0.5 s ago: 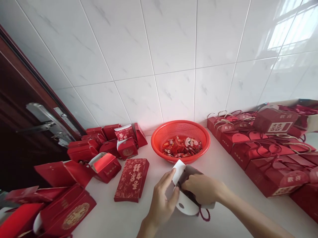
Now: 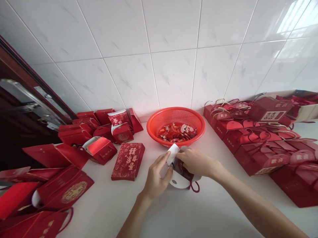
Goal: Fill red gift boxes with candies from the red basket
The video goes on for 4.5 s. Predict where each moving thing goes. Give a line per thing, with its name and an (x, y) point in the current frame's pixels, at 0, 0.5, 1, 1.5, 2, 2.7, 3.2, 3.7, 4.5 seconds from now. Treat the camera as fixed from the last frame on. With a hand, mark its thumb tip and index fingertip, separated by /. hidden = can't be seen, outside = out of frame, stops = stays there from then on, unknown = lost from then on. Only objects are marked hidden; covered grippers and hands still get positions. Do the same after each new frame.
left hand: (171, 166)/(173, 151) (172, 167)/(175, 152) (171, 167)/(174, 151) (171, 168)/(174, 152) (166, 167)/(169, 151) (162, 163)/(166, 149) (162, 163)/(166, 149) (164, 167)/(173, 156) (178, 179)/(181, 164)
right hand: (186, 161)/(182, 165) (189, 167)/(186, 172) (191, 161)/(184, 166) (192, 166)/(185, 169) (194, 170)/(186, 161) (203, 168)/(198, 168) (206, 162)/(206, 167) (189, 162)/(183, 153) (188, 160)/(186, 152)

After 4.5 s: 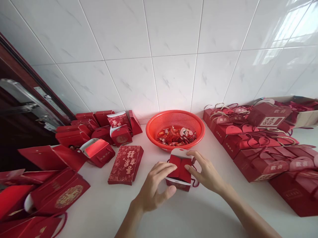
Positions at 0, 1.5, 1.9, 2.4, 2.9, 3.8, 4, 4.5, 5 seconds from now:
red gift box with gold emblem and cord handles: (179, 173) (181, 175) (181, 176) (185, 182) (185, 181) (188, 178) (191, 182) (244, 185) outside
left hand: (176, 185)/(180, 169) (168, 165)/(168, 160) (162, 166)/(161, 173) (176, 167)/(180, 160) (182, 173)/(186, 161) (179, 175)/(177, 159) (178, 175)/(178, 160) (180, 179)/(175, 161) (186, 182)/(187, 169)
right hand: (187, 164)/(185, 156) (188, 172)/(183, 170) (187, 172)/(183, 173) (183, 157)/(176, 155) (179, 160)/(172, 154) (185, 157)/(180, 146) (187, 160)/(180, 148) (218, 143)/(206, 132) (314, 94)/(308, 86)

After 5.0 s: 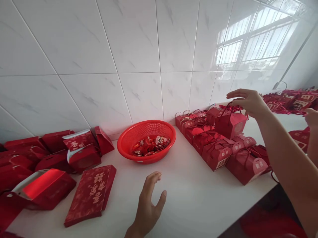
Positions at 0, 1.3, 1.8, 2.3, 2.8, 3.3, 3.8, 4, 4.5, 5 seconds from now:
red gift box with gold emblem and cord handles: (231, 124) (230, 123) (230, 124) (223, 124) stops
red gift box with white lining and cord handles: (46, 190) (46, 190) (46, 190) (46, 190) (46, 190) (49, 190) (61, 176) (101, 167) (156, 176) (153, 180)
left hand: (163, 190)/(162, 175) (161, 189)/(164, 176) (161, 189)/(165, 177) (162, 192)/(166, 180) (113, 175)/(115, 171) (51, 184)/(39, 174) (60, 174)/(66, 172) (91, 174)/(97, 176) (147, 200)/(160, 205) (147, 207)/(161, 210)
right hand: (230, 102)/(226, 97) (230, 106)/(227, 103) (229, 108)/(226, 106) (210, 118)/(208, 116) (160, 193)/(154, 199) (155, 217)/(148, 226) (152, 217)/(149, 220) (150, 198)/(155, 201) (164, 186)/(174, 185) (167, 184)/(174, 192)

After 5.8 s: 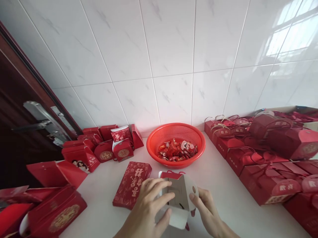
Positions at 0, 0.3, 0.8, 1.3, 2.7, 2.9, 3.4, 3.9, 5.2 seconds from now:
red gift box with white lining and cord handles: (176, 196) (176, 190) (174, 185) stops
left hand: (164, 205)/(176, 197) (163, 201)/(175, 180) (167, 161)/(171, 158) (174, 154)/(173, 147) (171, 153)/(171, 153) (169, 149)/(172, 150) (169, 149)/(174, 148) (184, 160)/(190, 156) (171, 146)/(177, 138)
right hand: (188, 191)/(188, 206) (187, 186)/(185, 199) (194, 175)/(194, 194) (186, 175)/(188, 190) (185, 175)/(188, 190) stops

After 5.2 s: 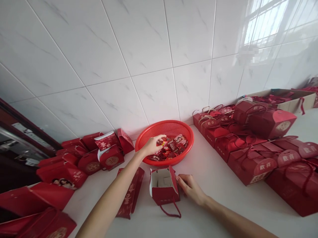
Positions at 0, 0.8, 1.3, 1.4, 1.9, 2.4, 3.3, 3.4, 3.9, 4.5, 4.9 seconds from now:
red candy packet with white patterned ends: hidden (173, 145) (176, 143) (177, 140) (186, 171) (184, 175) (184, 176) (184, 176) (184, 176) (185, 174) (184, 171)
red candy packet with white label: hidden hidden hidden hidden hidden hidden (166, 139) (165, 139) (167, 141) (168, 144) (169, 146)
left hand: (160, 146)/(166, 137) (167, 145)/(173, 139) (175, 143)/(178, 141) (175, 140)/(178, 137) (173, 150)/(179, 150) (162, 163)/(167, 158) (172, 145)/(170, 146) (172, 142)/(170, 146) (166, 153)/(165, 148) (167, 147)/(169, 144) (168, 149)/(169, 141)
right hand: (174, 175)/(182, 188) (174, 175)/(181, 189) (176, 172)/(181, 186) (179, 167)/(182, 182) (183, 167)/(180, 172) (179, 170)/(179, 177) (179, 170)/(180, 177) (179, 170)/(181, 177) (178, 171)/(181, 178) (180, 170)/(180, 175) (184, 175)/(179, 172)

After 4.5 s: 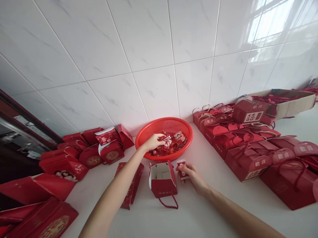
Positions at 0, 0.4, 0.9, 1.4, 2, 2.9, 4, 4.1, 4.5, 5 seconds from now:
red candy packet with white patterned ends: (182, 169) (182, 166) (184, 164) (188, 160) (187, 162) (192, 157) (189, 159) stops
red candy packet with gold print: hidden hidden hidden hidden hidden (185, 156) (185, 167) stops
left hand: (166, 143)/(168, 141) (167, 145)/(168, 138) (169, 146)/(170, 135) (174, 145)/(175, 143) (171, 153)/(173, 150) (183, 157)/(187, 149) (175, 154)/(182, 141) (175, 153)/(183, 143) (170, 147)/(175, 146) (168, 144)/(174, 135)
right hand: (178, 165)/(177, 170) (182, 170)/(177, 167) (181, 166)/(178, 163) (184, 158)/(182, 160) (183, 161)/(181, 162) (187, 157)/(186, 156) (186, 158)/(184, 161) stops

